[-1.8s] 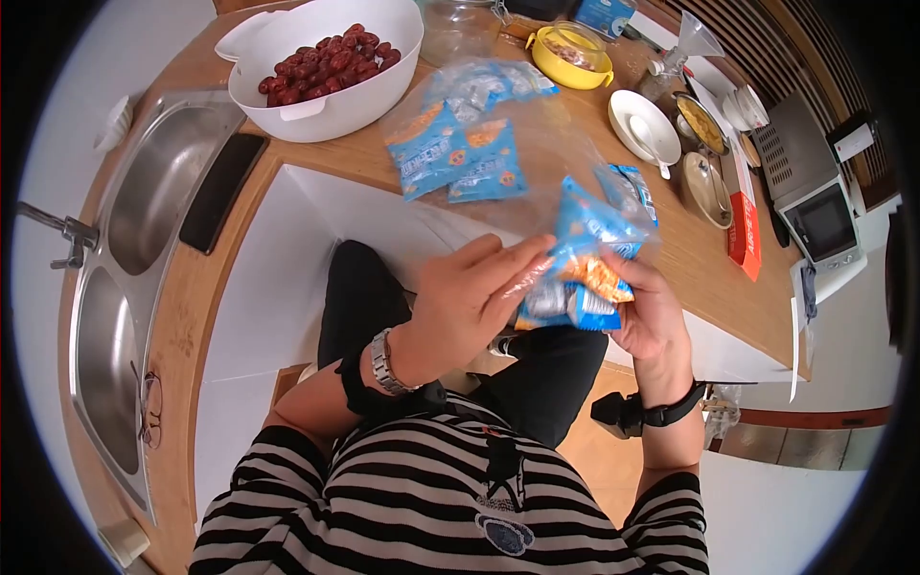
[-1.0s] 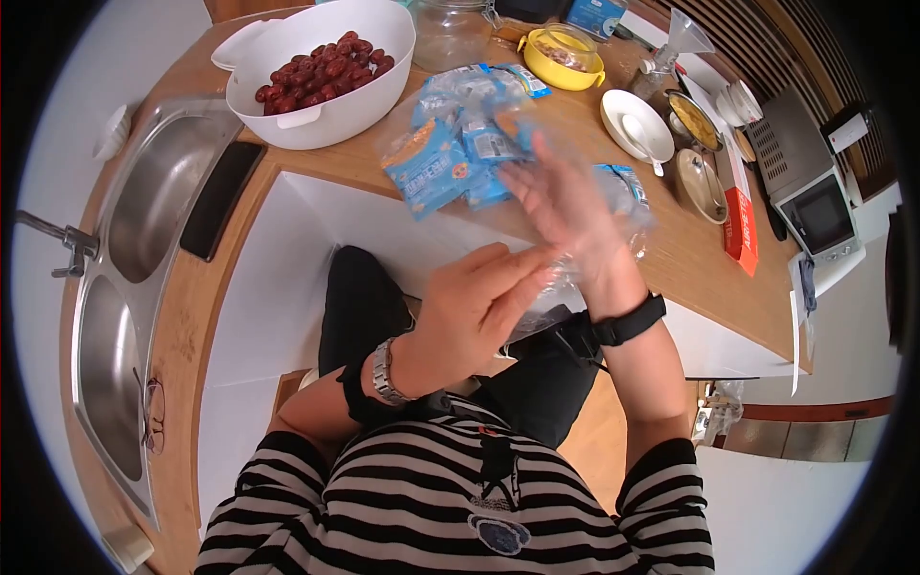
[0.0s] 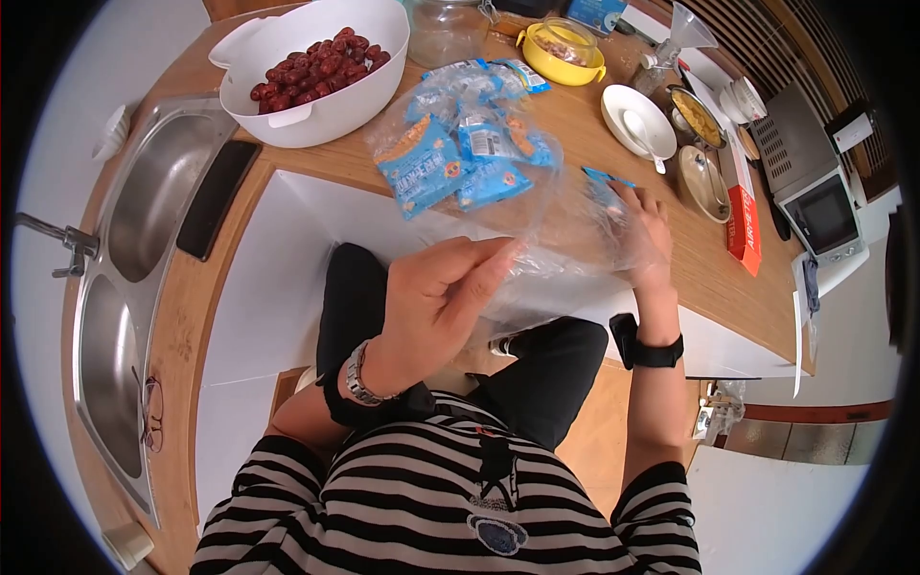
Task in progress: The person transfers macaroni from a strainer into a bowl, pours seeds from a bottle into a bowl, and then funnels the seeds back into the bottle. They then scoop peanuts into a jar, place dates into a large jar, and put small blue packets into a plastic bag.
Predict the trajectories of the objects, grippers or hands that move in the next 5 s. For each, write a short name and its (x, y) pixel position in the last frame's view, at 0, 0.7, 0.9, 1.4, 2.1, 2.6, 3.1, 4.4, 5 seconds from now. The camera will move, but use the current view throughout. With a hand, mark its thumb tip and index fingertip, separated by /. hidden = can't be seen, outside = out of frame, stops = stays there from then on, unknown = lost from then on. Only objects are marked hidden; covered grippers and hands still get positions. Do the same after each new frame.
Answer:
clear plastic bag: (515, 194) (506, 202) (496, 197) (481, 193) (461, 189) (447, 191) (450, 196) (463, 214) (493, 232)
small blue packets: (615, 198) (589, 308) (546, 211) (490, 150) (505, 156) stops
small blue packets: (460, 72) (460, 72) (460, 72) (460, 72) (460, 72) (452, 84) (474, 84) (574, 29) (563, 439)
left hand: (505, 261)/(511, 244) (525, 275)/(540, 248) (531, 285)/(544, 258) (543, 320)/(556, 293) (491, 275)/(502, 252) (472, 275)/(489, 263) (462, 277)/(478, 267) (448, 264)/(467, 257) (497, 280)/(515, 256)
right hand: (616, 223)/(617, 186) (618, 285)/(598, 275) (582, 225)/(565, 220) (515, 170)/(505, 172) (582, 150)/(547, 130) (430, 87)/(435, 71) (458, 102)/(466, 78) (585, 18)/(586, 23) (582, 390)/(557, 371)

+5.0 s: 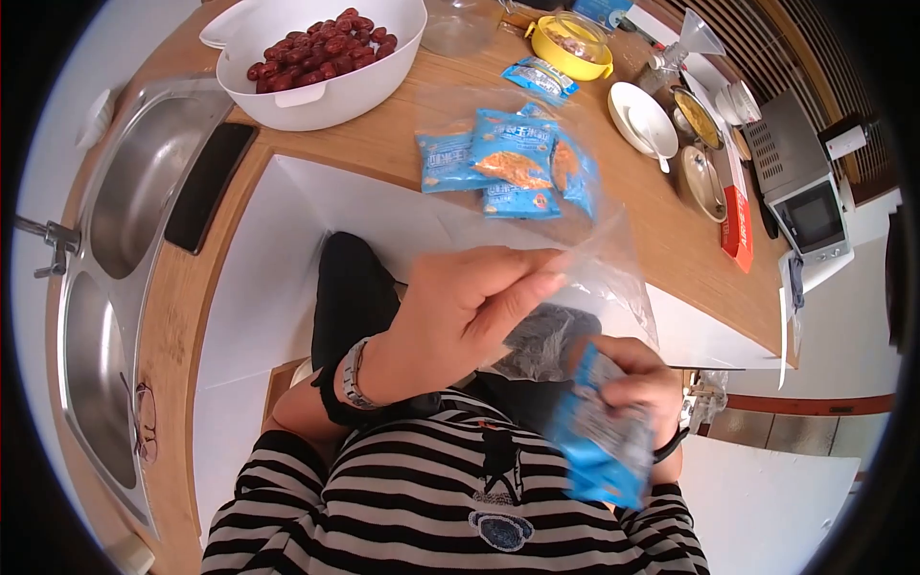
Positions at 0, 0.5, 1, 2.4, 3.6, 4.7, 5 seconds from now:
clear plastic bag: (539, 230) (533, 220) (507, 192) (485, 186) (497, 197) (558, 211) (559, 212)
small blue packets: (601, 431) (538, 239) (460, 137) (449, 152) stops
small blue packet: (540, 79) (540, 79) (540, 79) (540, 79) (559, 96) (563, 239) (579, 125)
left hand: (545, 279)/(559, 254) (571, 356)/(601, 309) (578, 350)/(606, 305) (509, 312)/(524, 284) (519, 310)/(529, 289) (543, 328)/(565, 285) (544, 346)/(571, 307)
right hand: (616, 383)/(589, 366) (590, 206)/(568, 198) (470, 129)/(511, 120) (564, 67)/(563, 56) (584, 91)/(584, 87) (601, 258)/(587, 233) (557, 157)/(573, 142)

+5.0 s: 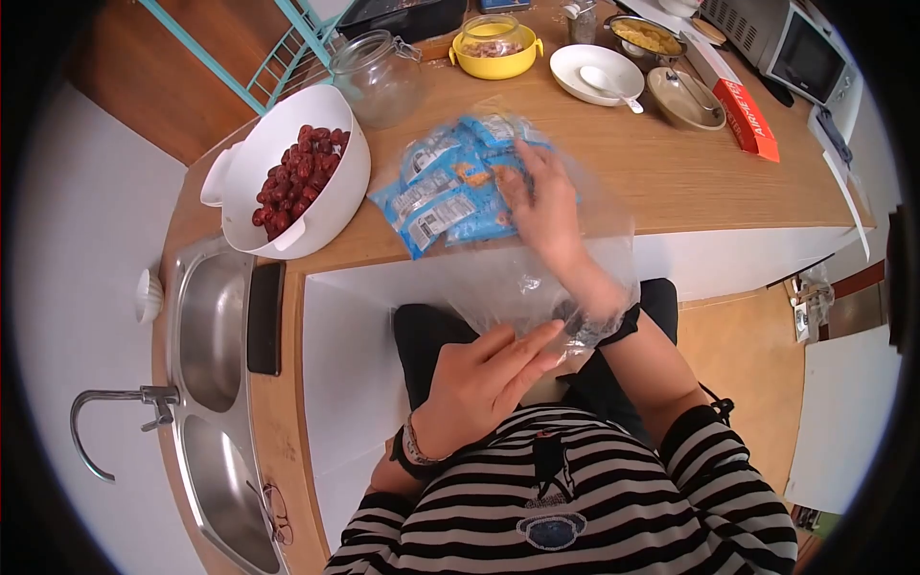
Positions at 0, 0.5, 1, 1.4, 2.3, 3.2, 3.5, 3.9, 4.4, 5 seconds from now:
clear plastic bag: (510, 237) (512, 250) (533, 262) (527, 263) (530, 261) (521, 199) (516, 169) (533, 278) (540, 273) (537, 267)
left hand: (551, 360)/(557, 318) (497, 382)/(507, 352) (515, 435)/(454, 323) (505, 397)/(526, 347) (422, 412)/(447, 369) unknown
right hand: (514, 172)/(525, 146) (583, 291)/(579, 244) (657, 312)/(683, 256) (634, 317)/(635, 266) (691, 279)/(672, 253) unknown

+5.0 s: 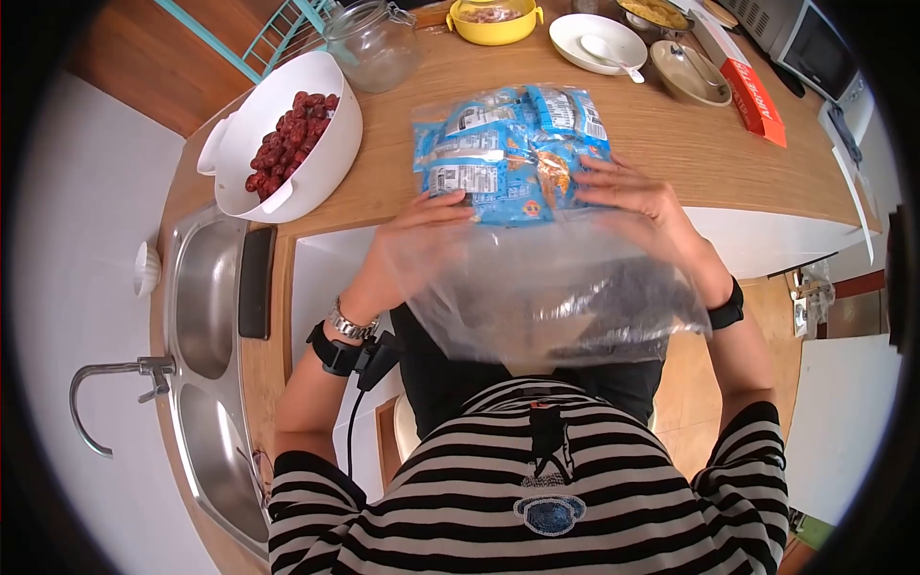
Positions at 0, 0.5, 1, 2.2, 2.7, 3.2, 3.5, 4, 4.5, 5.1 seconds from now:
clear plastic bag: (525, 230) (511, 142) (521, 149) (528, 131) (523, 140) (620, 190) (798, 110) outside outside outside
left hand: (465, 260)/(476, 234) (427, 173)/(440, 181) (518, 179)/(508, 124) (438, 140)/(440, 114) (446, 132)/(469, 150) (568, 253)/(564, 248) (584, 152)/(564, 149) (565, 126)/(537, 137) (565, 115)/(535, 132) (566, 124)/(536, 134)
right hand: (597, 225)/(581, 201) (596, 138)/(592, 168) (592, 133)/(596, 107) (592, 136)/(579, 106) (607, 110)/(582, 122) (656, 169)/(648, 150) (831, 107)/(808, 97) outside outside outside

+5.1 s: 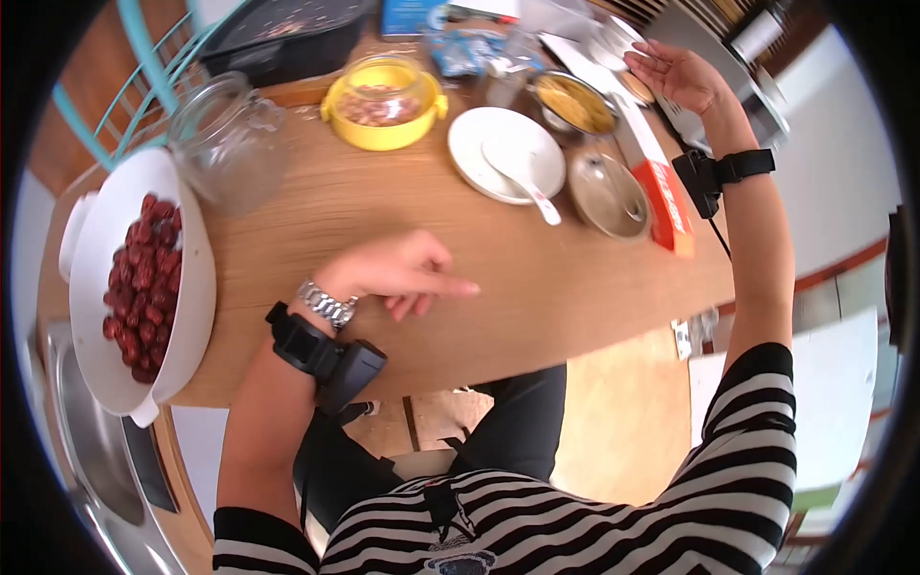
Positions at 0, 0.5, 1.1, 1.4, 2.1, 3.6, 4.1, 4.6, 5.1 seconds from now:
orange and white Airmeter box: (651, 172) (660, 177) (706, 255) (723, 334) (549, 362) (417, 328) (411, 323) (408, 333) (423, 333)
left hand: (468, 298)/(429, 305) (475, 287)/(441, 299) (471, 277)/(434, 292) (469, 276)/(437, 293) (470, 421)/(468, 314) (408, 376)/(366, 286) (406, 376)/(365, 290) (415, 402)/(377, 318) (441, 436)/(448, 342)
right hand: (649, 46)/(634, 49) (658, 223)/(692, 212) (703, 299)/(718, 285) (719, 382)/(736, 358) (627, 400)/(641, 352) (570, 334)/(559, 328) (556, 334)/(544, 309) (527, 330)/(511, 305) (542, 356)/(520, 336)

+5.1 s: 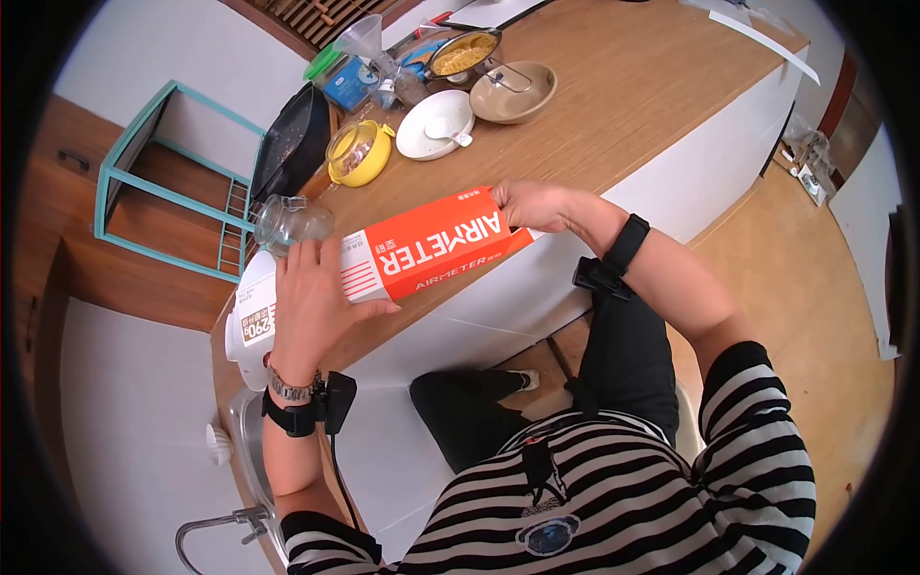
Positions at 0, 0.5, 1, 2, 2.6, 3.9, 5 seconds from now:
orange and white Airmeter box: (385, 259) (385, 268) (395, 260) (371, 270) (382, 276) (395, 243) (373, 228)
silver and orange pasta packets: hidden hidden (513, 198) (497, 219) (491, 198) (538, 147) (591, 139)
left hand: (390, 310)/(341, 245) (389, 322)/(339, 250) (405, 310)/(355, 248) (376, 324)/(326, 248) (392, 326)/(337, 266) (403, 277)/(363, 237) (405, 233)/(362, 209)
right hand: (475, 237)/(462, 233) (473, 243)/(459, 237) (501, 205)/(493, 204) (466, 236)/(454, 229) (469, 219)/(456, 213) (573, 122)/(577, 119) (652, 107)/(657, 104)

